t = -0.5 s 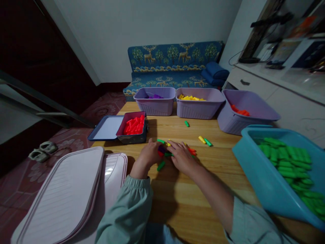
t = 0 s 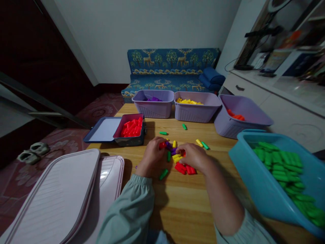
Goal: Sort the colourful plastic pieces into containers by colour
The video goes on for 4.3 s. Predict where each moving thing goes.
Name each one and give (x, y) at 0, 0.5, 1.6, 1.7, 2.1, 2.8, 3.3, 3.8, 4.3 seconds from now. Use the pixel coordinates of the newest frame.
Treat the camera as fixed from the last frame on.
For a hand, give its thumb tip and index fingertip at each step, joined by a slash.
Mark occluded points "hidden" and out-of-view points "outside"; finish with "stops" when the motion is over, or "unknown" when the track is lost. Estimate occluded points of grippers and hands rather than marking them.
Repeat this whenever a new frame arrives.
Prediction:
bunch of yellow plastic pieces: (177, 158) (174, 155) (180, 140) (174, 139) (164, 143) (171, 147) (169, 140) (178, 144) (180, 143)
left hand: (163, 148)/(168, 143) (164, 144)/(168, 139) (167, 132)/(171, 136) (165, 130)/(172, 135) (165, 134)/(168, 133) (174, 135)/(179, 141) (170, 134)/(171, 131) (177, 141)/(181, 138) (170, 143)/(172, 139)
right hand: (182, 160)/(177, 153) (175, 158)/(172, 154) (179, 144)/(181, 141) (174, 141)/(176, 137) (180, 147)/(171, 141) (173, 141)/(173, 137) (178, 135)/(176, 133) (179, 137)/(177, 139) (182, 138)/(182, 136)

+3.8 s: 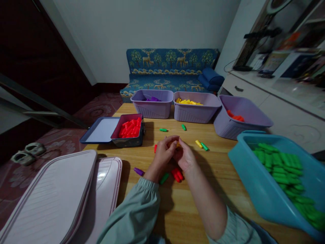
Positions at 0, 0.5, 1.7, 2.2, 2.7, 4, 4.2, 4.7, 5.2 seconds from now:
bunch of yellow plastic pieces: (178, 145) (179, 144) (183, 103) hidden hidden hidden hidden hidden hidden
bunch of green plastic pieces: hidden hidden hidden hidden (161, 132) (163, 141) (162, 140) (168, 137) (170, 140)
left hand: (176, 142)/(180, 139) (170, 144)/(172, 140) (172, 148)/(173, 143) (172, 147)/(172, 143) (163, 137)/(164, 138) (164, 133)/(164, 140) (163, 133)/(163, 138) (169, 136)/(167, 128) (171, 143)/(175, 131)
right hand: (178, 138)/(176, 140) (181, 139)/(182, 137) (189, 103)/(186, 103) (179, 130)/(176, 128) (163, 133)/(162, 133) (191, 149)/(192, 145) (176, 159)/(175, 154) (168, 141)/(170, 140) (170, 138)/(169, 140)

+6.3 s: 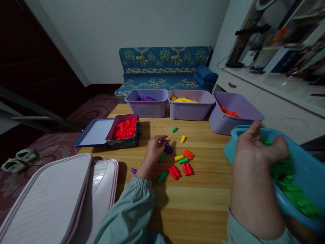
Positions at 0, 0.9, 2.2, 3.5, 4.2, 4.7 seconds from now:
bunch of green plastic pieces: (163, 157) (163, 157) (163, 140) (165, 138) (169, 138) (171, 142)
left hand: (164, 142)/(168, 137) (158, 145)/(157, 140) (163, 142)/(162, 141) (165, 142)/(168, 139) (168, 141)/(170, 138) (171, 142)/(173, 138)
right hand: (281, 139)/(282, 135) (185, 143)/(181, 141) (183, 163)/(182, 161) (166, 140)/(169, 138) (168, 137)/(167, 138) (170, 136)/(169, 140)

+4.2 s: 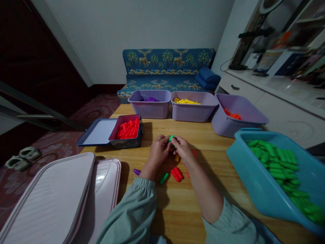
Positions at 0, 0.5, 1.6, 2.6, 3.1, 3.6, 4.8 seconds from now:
bunch of green plastic pieces: (172, 139) (174, 143) (222, 126) (257, 142) hidden hidden hidden
small bunch of yellow plastic pieces: (177, 158) (177, 158) (177, 158) (177, 158) (177, 158) (180, 149) (177, 142)
left hand: (171, 143)/(173, 139) (173, 143)/(176, 139) (171, 143)/(173, 140) (170, 143)/(173, 141) (169, 144)/(172, 142) (170, 157)/(174, 150) (177, 146)/(175, 145)
right hand: (170, 138)/(170, 139) (173, 137)/(172, 141) (226, 123)/(226, 122) (265, 136)/(265, 132) (223, 121)/(220, 120) (182, 152)/(179, 143) (173, 138)/(177, 136)

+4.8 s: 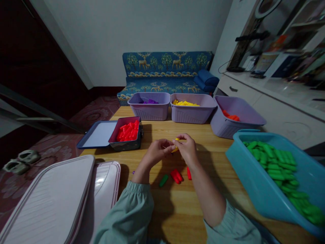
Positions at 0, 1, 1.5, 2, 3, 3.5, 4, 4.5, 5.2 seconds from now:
small bunch of yellow plastic pieces: (176, 144) (174, 135) (172, 131) (171, 133) (186, 101) hidden hidden hidden hidden
bunch of purple plastic pieces: hidden (167, 146) (167, 146) (170, 146) (171, 146) (171, 146) (171, 146) (169, 149) (154, 140)
orange double plastic piece: (192, 157) (192, 157) (192, 157) (192, 157) (192, 157) (192, 157) (192, 157) (183, 154) (171, 152)
red plastic piece: hidden hidden (154, 152) hidden hidden hidden (164, 142) (165, 143) (165, 147)
left hand: (177, 148)/(175, 148) (159, 145)/(162, 143) (156, 159)/(153, 148) (169, 153)/(171, 142) (171, 155)/(172, 146) (171, 155)/(173, 146) (169, 155)/(172, 147) (169, 155)/(171, 147) (153, 137)/(156, 138)
right hand: (173, 140)/(177, 138) (171, 174)/(167, 164) (173, 133)/(169, 131) (171, 134)/(170, 134) (187, 98)/(189, 95) (185, 97)/(188, 94) (178, 138)/(179, 136) (184, 160)/(183, 153) (175, 145)/(167, 140)

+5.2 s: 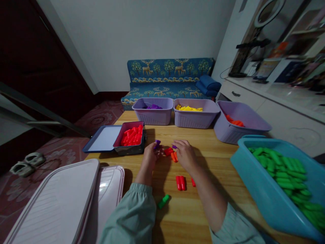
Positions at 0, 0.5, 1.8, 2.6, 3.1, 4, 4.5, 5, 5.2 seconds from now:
bunch of purple plastic pieces: (158, 144) (158, 143) (164, 147) (159, 132) (156, 106) (156, 106) (156, 106) hidden hidden
left hand: (157, 142)/(159, 142) (152, 140)/(160, 139) (162, 140)/(168, 144) (157, 127)/(156, 126) (152, 97)/(152, 100) (153, 98)/(151, 103) (152, 96)/(153, 99) (151, 97)/(150, 93) (156, 104)/(158, 102)
right hand: (178, 150)/(170, 145) (171, 156)/(168, 153) (166, 154)/(161, 150) (175, 152)/(174, 150) (174, 153)/(174, 149) (168, 145)/(170, 139) stops

